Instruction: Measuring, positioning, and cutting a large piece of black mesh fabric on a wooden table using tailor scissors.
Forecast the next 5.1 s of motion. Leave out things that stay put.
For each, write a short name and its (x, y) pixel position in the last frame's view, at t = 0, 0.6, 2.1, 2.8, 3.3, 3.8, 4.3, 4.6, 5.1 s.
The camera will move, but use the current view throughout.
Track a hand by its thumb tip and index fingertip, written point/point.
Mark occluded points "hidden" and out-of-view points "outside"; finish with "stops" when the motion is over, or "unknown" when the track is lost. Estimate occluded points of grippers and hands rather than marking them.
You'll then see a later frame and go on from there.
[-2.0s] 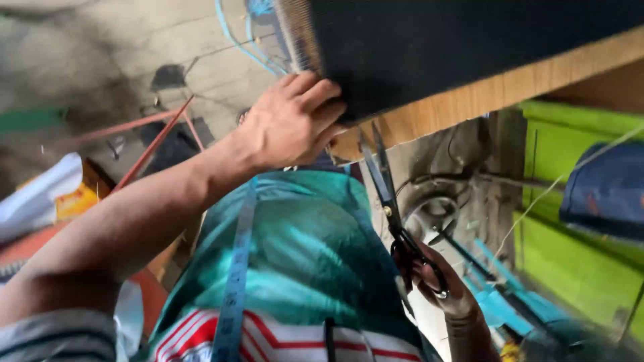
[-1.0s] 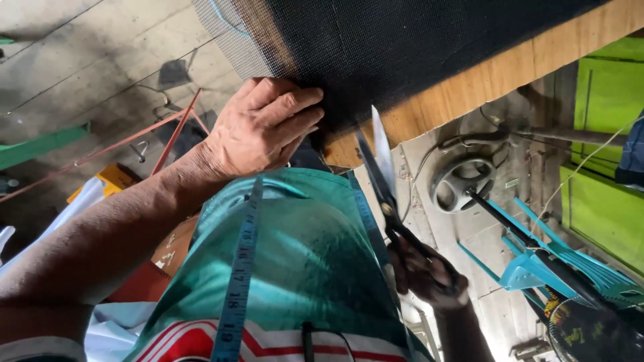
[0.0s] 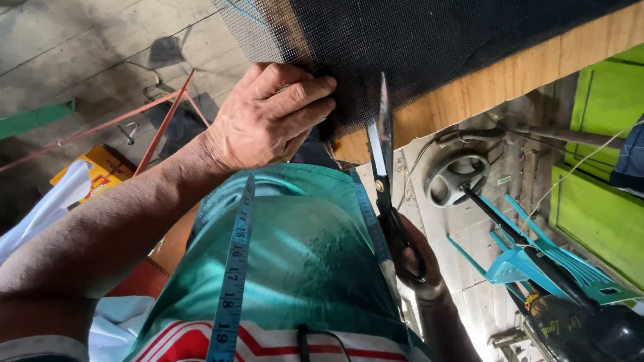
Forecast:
black-handled tailor scissors: (382, 187) (380, 179) (383, 128) (382, 93) (387, 66) (394, 33) (416, 14) (424, 0) outside
large black mesh sheet: (433, 45) (435, 48) outside outside outside outside outside outside outside
left hand: (319, 112)/(334, 100) (316, 112)/(335, 101) (314, 113)/(333, 97) (300, 104)/(322, 97) (299, 101)/(320, 96) (306, 10)/outside (292, 10)/outside (292, 15)/outside (292, 25)/outside
right hand: (405, 253)/(384, 235) (394, 249)/(376, 234) (395, 194)/(384, 191) (400, 158)/(390, 167) (417, 133)/(401, 148) (432, 95)/(426, 126) (463, 72)/(463, 104) (482, 52)/(465, 83) (497, 35)/(482, 61)

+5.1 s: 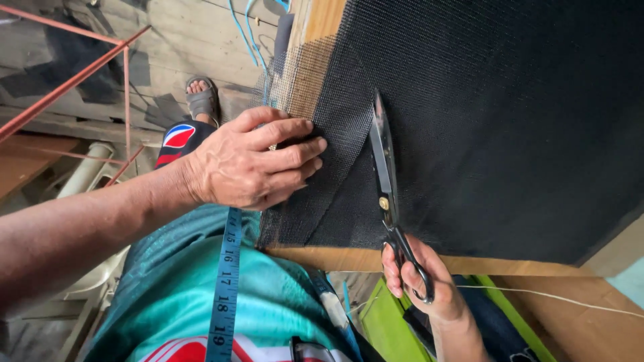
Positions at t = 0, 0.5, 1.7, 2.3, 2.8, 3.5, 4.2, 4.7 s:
black-handled tailor scissors: (387, 203) (397, 191) (419, 135) (370, 141) (324, 144) (335, 277) (273, 268) (164, 183)
large black mesh sheet: (503, 129) (526, 106) (551, 71) outside stops
small black mesh offcut: (314, 146) (310, 146) (312, 133) (306, 155) (281, 134) outside (501, 12) (393, 177)
left hand: (299, 183)/(317, 163) (299, 187)/(315, 164) (302, 186)/(322, 159) (328, 130)/(288, 43) (308, 78)/(295, 75) outside (505, 42)/(503, 38) (418, 182)/(409, 183)
right hand: (400, 268)/(386, 262) (411, 255)/(400, 248) (445, 201)/(445, 197) (381, 211)/(387, 204) (311, 210)/(319, 210) (279, 302)/(264, 269) (215, 279)/(190, 255) (54, 196)/(56, 143)

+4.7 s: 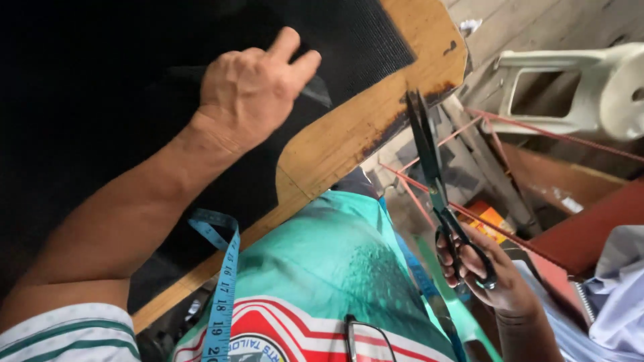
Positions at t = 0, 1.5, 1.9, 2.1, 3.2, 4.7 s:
black-handled tailor scissors: (437, 195) (428, 181) (446, 179) (431, 173) (424, 206) outside
large black mesh sheet: (141, 101) (141, 101) (141, 101) (141, 101) (141, 101) (72, 230)
left hand: (287, 63)/(296, 70) (358, 70)/(350, 79) (358, 67)/(353, 74) (358, 67)/(357, 72) (260, 163)/(268, 158) (115, 318)/(112, 324)
right hand: (461, 249)/(440, 248) (454, 240)/(431, 233) (479, 238)/(446, 232) (471, 226)/(444, 224) (454, 260)/(431, 258) outside

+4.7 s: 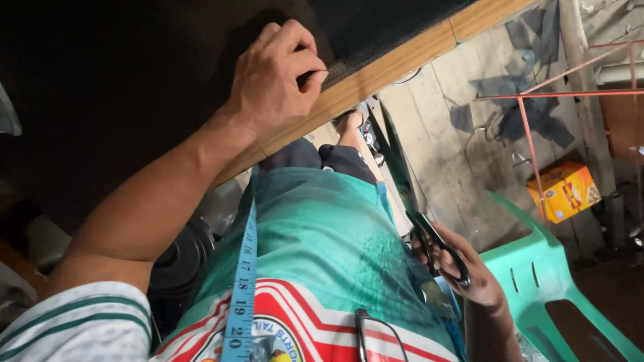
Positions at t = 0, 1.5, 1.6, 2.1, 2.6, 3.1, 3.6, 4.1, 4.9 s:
black-handled tailor scissors: (409, 197) (407, 190) (406, 190) (404, 183) (403, 177) (403, 177) (414, 179) (398, 168) (375, 129)
large black mesh sheet: (151, 70) (148, 72) (148, 74) (158, 73) (172, 76) (174, 77) (231, 71) (233, 64) (258, 72)
left hand: (319, 70)/(313, 79) (348, 62)/(346, 62) (351, 73)/(347, 65) (352, 35)/(347, 45) (359, 10)/(351, 25) (303, 43)/(309, 37) (314, 86)/(308, 74) (306, 75)/(304, 80) (308, 79)/(310, 76)
right hand: (444, 257)/(416, 241) (437, 242)/(410, 235) (435, 242)/(409, 235) (435, 236)/(407, 229) (436, 231)/(406, 224) (431, 230)/(404, 221) (444, 233)/(417, 226) (432, 222)/(409, 213) (394, 189)/(385, 187)

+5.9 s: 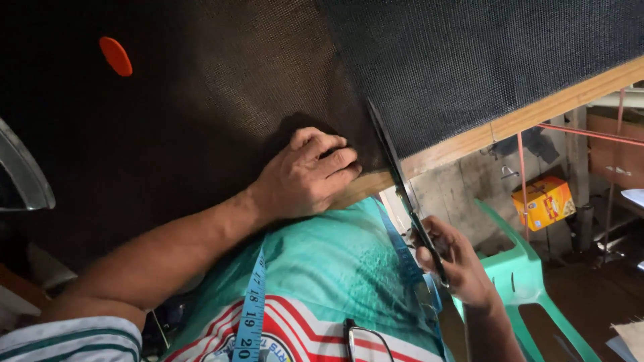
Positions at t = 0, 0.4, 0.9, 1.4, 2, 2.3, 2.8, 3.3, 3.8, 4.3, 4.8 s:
black-handled tailor scissors: (404, 193) (399, 182) (405, 194) (389, 155) (375, 122) (369, 96) (353, 58) (333, 1) outside outside outside
large black mesh sheet: (292, 90) (296, 94) (299, 84) (308, 87) (315, 78) (319, 72) (315, 56) (315, 48) (310, 34) (311, 27) (313, 18)
left hand: (349, 169)/(355, 169) (343, 165)/(348, 167) (349, 163)/(348, 164) (339, 163)/(342, 169) (344, 161)/(343, 162) (356, 165)/(346, 152) (346, 153)/(340, 150) (345, 156)/(338, 162) (345, 154)/(335, 162) (335, 151)/(337, 159) (335, 154)/(338, 162)
right hand: (414, 250)/(414, 247) (408, 239)/(410, 240) (427, 253)/(414, 248) (402, 216)/(393, 214) (388, 184)/(387, 188) (381, 161)/(382, 169) (360, 127)/(364, 137) (344, 79)/(347, 98) (328, 45)/(337, 64) outside/(315, 15) outside

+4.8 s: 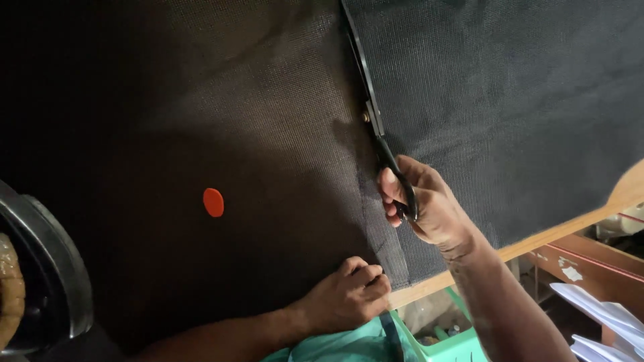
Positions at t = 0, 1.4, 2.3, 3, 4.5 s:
black-handled tailor scissors: (373, 117) (640, 294) outside outside outside
large black mesh sheet: (337, 151) (406, 66) stops
left hand: (384, 291)/(383, 296) (568, 233)/(572, 229) outside outside outside
right hand: (382, 177)/(391, 189) (638, 329)/(613, 316) outside outside outside

